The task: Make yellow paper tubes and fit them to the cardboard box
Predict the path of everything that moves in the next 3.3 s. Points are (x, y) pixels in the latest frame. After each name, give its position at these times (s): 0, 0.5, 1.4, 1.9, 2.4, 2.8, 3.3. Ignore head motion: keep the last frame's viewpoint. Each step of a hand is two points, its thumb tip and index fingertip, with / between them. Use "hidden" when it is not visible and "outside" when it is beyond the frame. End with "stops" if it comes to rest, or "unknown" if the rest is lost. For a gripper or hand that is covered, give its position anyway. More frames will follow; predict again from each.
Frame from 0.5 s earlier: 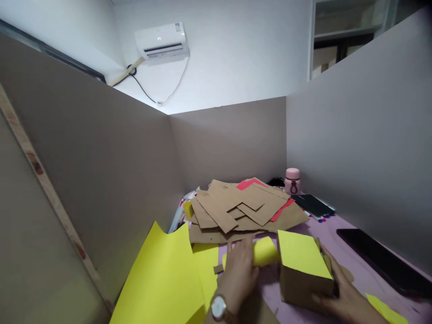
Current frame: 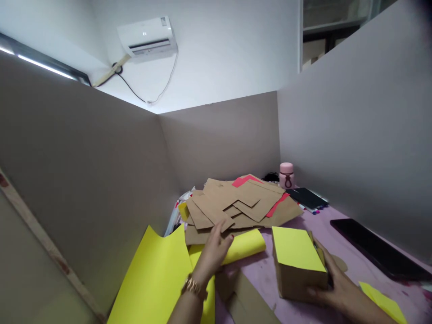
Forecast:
yellow paper tube: (240, 246) (244, 250) (250, 260) (248, 257) (246, 255) (247, 257) (253, 260)
cardboard box with yellow top: (298, 263) (302, 259) (306, 262) (302, 262) (298, 258) (299, 260) (309, 262)
right hand: (305, 284)/(312, 236) (309, 280)/(315, 231) (314, 284)/(315, 232) (311, 286)/(313, 231) (312, 287)/(309, 227) (315, 287)/(311, 229) (320, 285)/(309, 239)

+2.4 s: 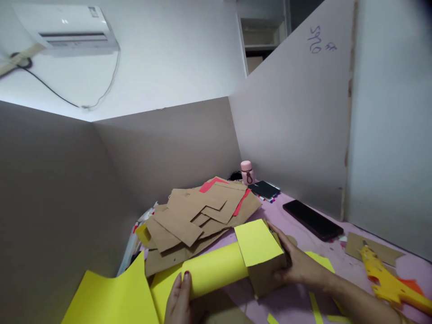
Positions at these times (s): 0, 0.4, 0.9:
cardboard box with yellow top: (261, 255) (263, 256) (271, 255)
left hand: (188, 271)/(188, 268) (187, 272)/(187, 271) (187, 279)/(192, 267)
right hand: (274, 280)/(267, 221) (276, 280)/(269, 222) (280, 275)/(269, 232)

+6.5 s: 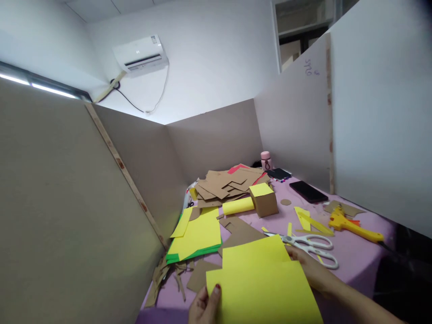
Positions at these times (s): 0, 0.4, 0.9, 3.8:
large yellow paper sheet: (262, 284) (258, 271) (259, 272) (265, 280)
left hand: (219, 281)/(222, 280) (227, 251)/(229, 253) (226, 253)/(225, 254) (244, 283)/(248, 272)
right hand: (275, 267)/(263, 252) (277, 258)/(267, 257) (281, 241)/(266, 242) (281, 279)/(261, 263)

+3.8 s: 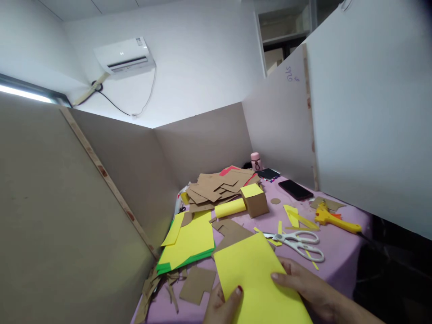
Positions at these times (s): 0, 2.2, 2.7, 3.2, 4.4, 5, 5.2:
large yellow paper sheet: (258, 283) (262, 289) (259, 284) (260, 288) (262, 266) (266, 278) (263, 277)
right hand: (272, 280)/(253, 266) (299, 320)/(277, 303) (289, 304)/(282, 304) (281, 281)/(293, 301) (267, 241)/(265, 236) (272, 242)/(268, 239) (275, 261)/(261, 254)

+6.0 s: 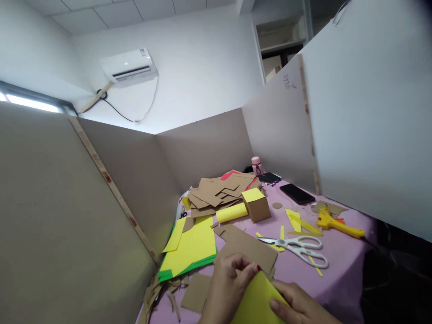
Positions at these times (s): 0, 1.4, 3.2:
large yellow paper sheet: (260, 304) (266, 277) outside
right hand: (268, 297)/(262, 311) (282, 272)/(267, 264) (290, 302)/(285, 314)

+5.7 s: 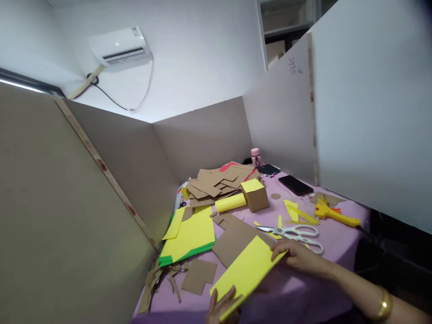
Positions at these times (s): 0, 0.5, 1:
large yellow paper sheet: (247, 275) (250, 271) (250, 266)
right hand: (278, 259)/(270, 262) (264, 248)/(259, 247) (261, 246)/(257, 239)

